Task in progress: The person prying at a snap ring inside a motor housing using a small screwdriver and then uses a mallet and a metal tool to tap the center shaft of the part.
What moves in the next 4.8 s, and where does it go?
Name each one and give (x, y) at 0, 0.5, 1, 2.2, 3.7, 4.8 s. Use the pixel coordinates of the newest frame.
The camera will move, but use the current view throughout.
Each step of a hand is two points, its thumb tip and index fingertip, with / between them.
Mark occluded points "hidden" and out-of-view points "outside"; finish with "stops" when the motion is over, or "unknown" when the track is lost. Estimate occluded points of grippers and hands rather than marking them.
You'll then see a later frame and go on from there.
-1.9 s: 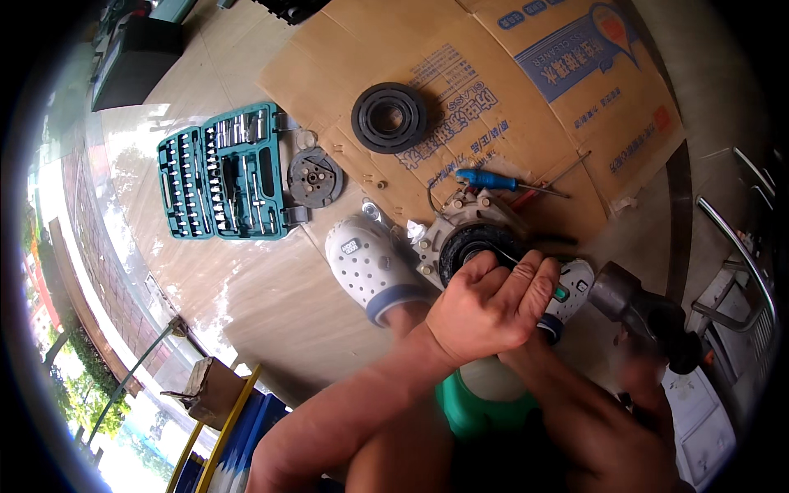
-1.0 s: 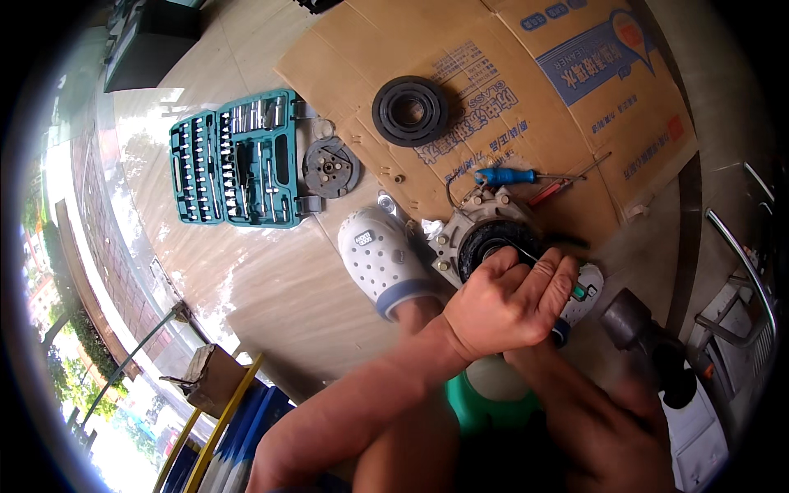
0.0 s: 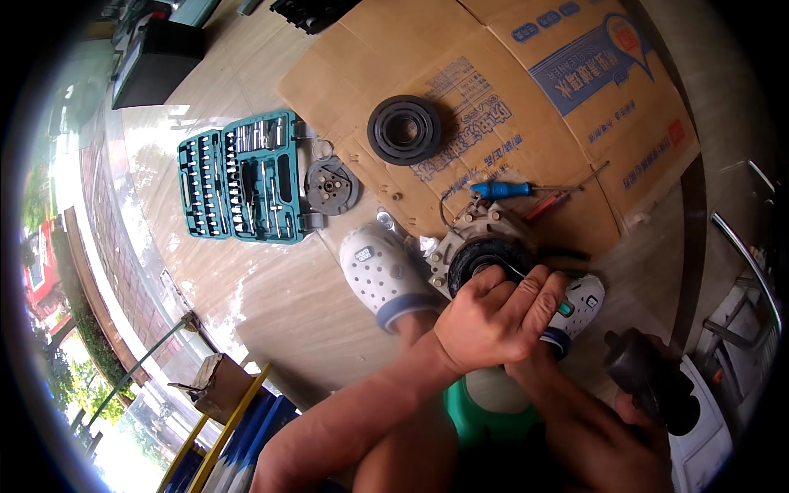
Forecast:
black ball-peen hammer: (651, 380) (648, 376) (651, 358) (628, 315) (598, 202) (598, 202)
small green-handled screwdriver: (546, 296) (548, 294) (546, 294) (543, 298) (537, 293) (524, 280)
left hand: (528, 301)/(555, 270) (529, 298)/(554, 269) (529, 296)/(554, 270) (528, 297)/(549, 273) (499, 323)/(449, 215) (494, 323)/(452, 222)
right hand: (562, 405)/(554, 371) (563, 415)/(554, 385) (568, 415)/(557, 390) (618, 357)/(591, 345) (522, 284)/(535, 282) (548, 259)/(533, 309)

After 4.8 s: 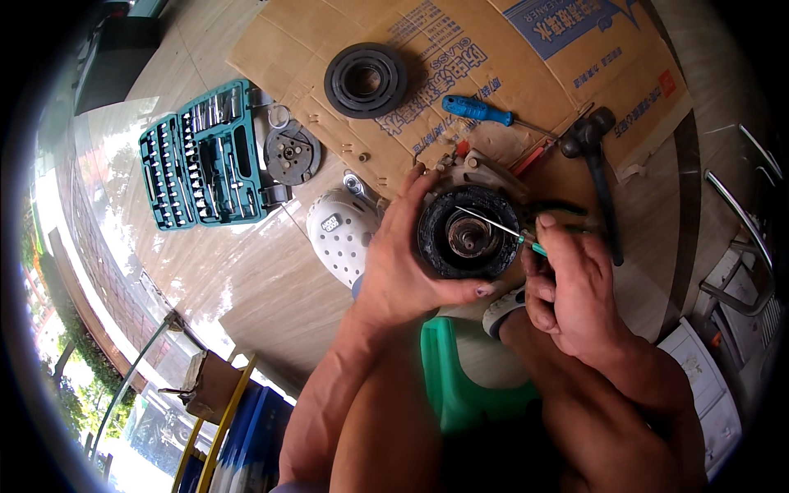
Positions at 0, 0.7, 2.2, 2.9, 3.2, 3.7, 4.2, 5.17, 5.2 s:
small green-handled screwdriver: (520, 237) (599, 188) (497, 140) stops
left hand: (487, 292)/(429, 177) (490, 292)/(442, 175) (491, 272)/(496, 176) (492, 277)/(459, 178) (494, 263)/(465, 183) (491, 263)/(453, 181) (496, 262)/(466, 177) (489, 269)/(473, 181) (490, 271)/(474, 180)
right hand: (546, 212)/(532, 273) (620, 181)/(593, 220) (530, 186)/(510, 167) (508, 159)/(493, 138) (500, 159)/(476, 150) (503, 156)/(482, 149) (507, 161)/(489, 154) (513, 167)/(500, 160) (513, 167)/(500, 160)

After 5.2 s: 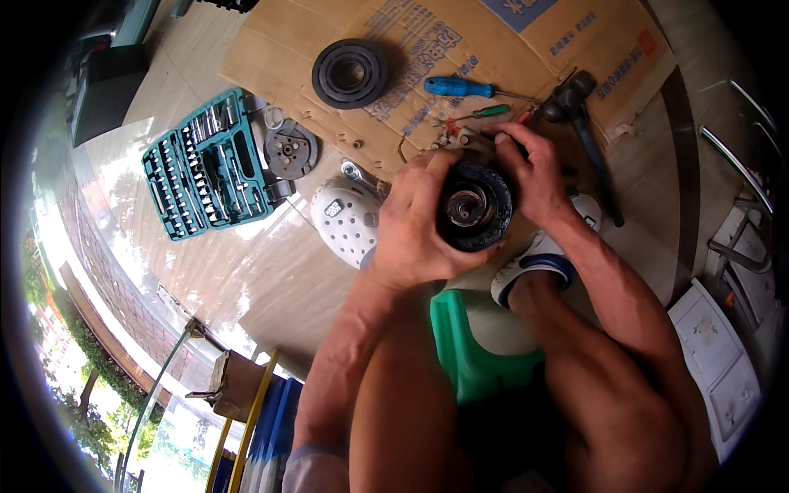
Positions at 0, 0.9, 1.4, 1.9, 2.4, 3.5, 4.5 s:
small green-handled screwdriver: (480, 113) (480, 113) (480, 113) (480, 113) (480, 113) (480, 113) (555, 170)
left hand: (486, 237)/(457, 151) (460, 268)/(415, 185) (446, 256)/(424, 199) (427, 254)/(415, 195) (427, 234)/(416, 194) (378, 227)/(378, 217) (392, 228)/(395, 219)
right hand: (498, 137)/(485, 132) (491, 151)/(486, 135) (466, 249)/(468, 146) (487, 250)/(497, 130) (535, 174)/(544, 138) (508, 132)/(499, 103) (618, 183)/(626, 142)

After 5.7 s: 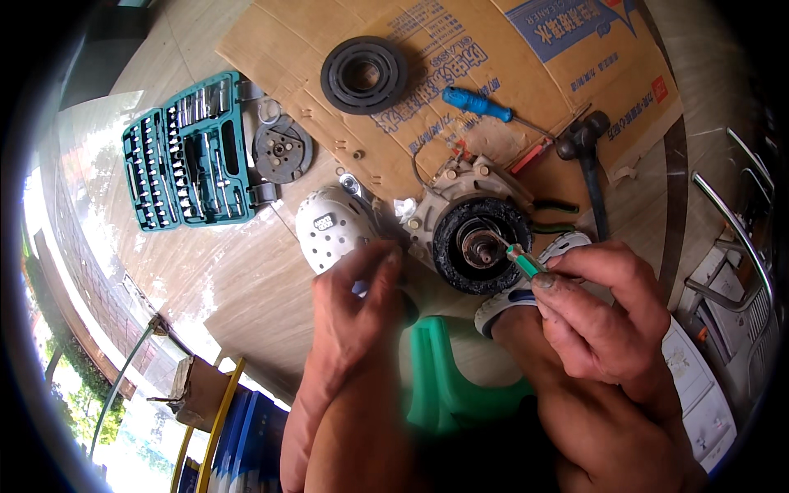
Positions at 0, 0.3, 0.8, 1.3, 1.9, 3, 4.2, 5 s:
small green-handled screwdriver: (518, 255) (518, 253) (545, 262) (548, 249) (543, 253) hidden hidden hidden
large blue-handled screwdriver: (487, 107) (487, 107) (487, 107) (487, 107) (487, 107) (487, 107) (676, 253) (618, 216)
left hand: (395, 267)/(396, 251) (469, 303)/(483, 269) (473, 310)/(469, 294) (465, 295)/(418, 285) (463, 296)/(420, 283) (455, 285)/(420, 269) (473, 306)/(431, 194) (477, 302)/(432, 192)
right hand: (545, 294)/(538, 280) (547, 282)/(543, 267) (556, 284)/(579, 255) (543, 273)/(569, 244) (529, 272)/(550, 242) (516, 145)/(519, 110) (689, 292)/(683, 186) (591, 333)/(552, 238)

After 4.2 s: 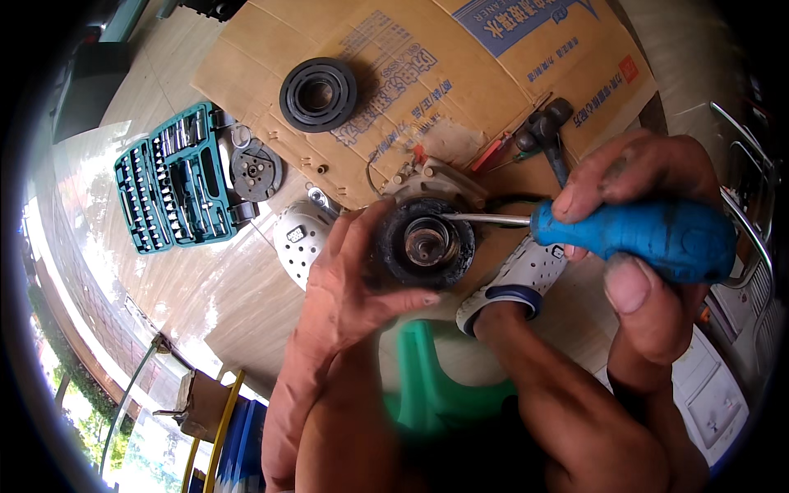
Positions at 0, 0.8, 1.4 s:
large blue-handled screwdriver: (604, 232) (424, 221) (470, 334)
right hand: (618, 275)/(616, 156) (394, 316)/(387, 230) (462, 429)/(460, 322)

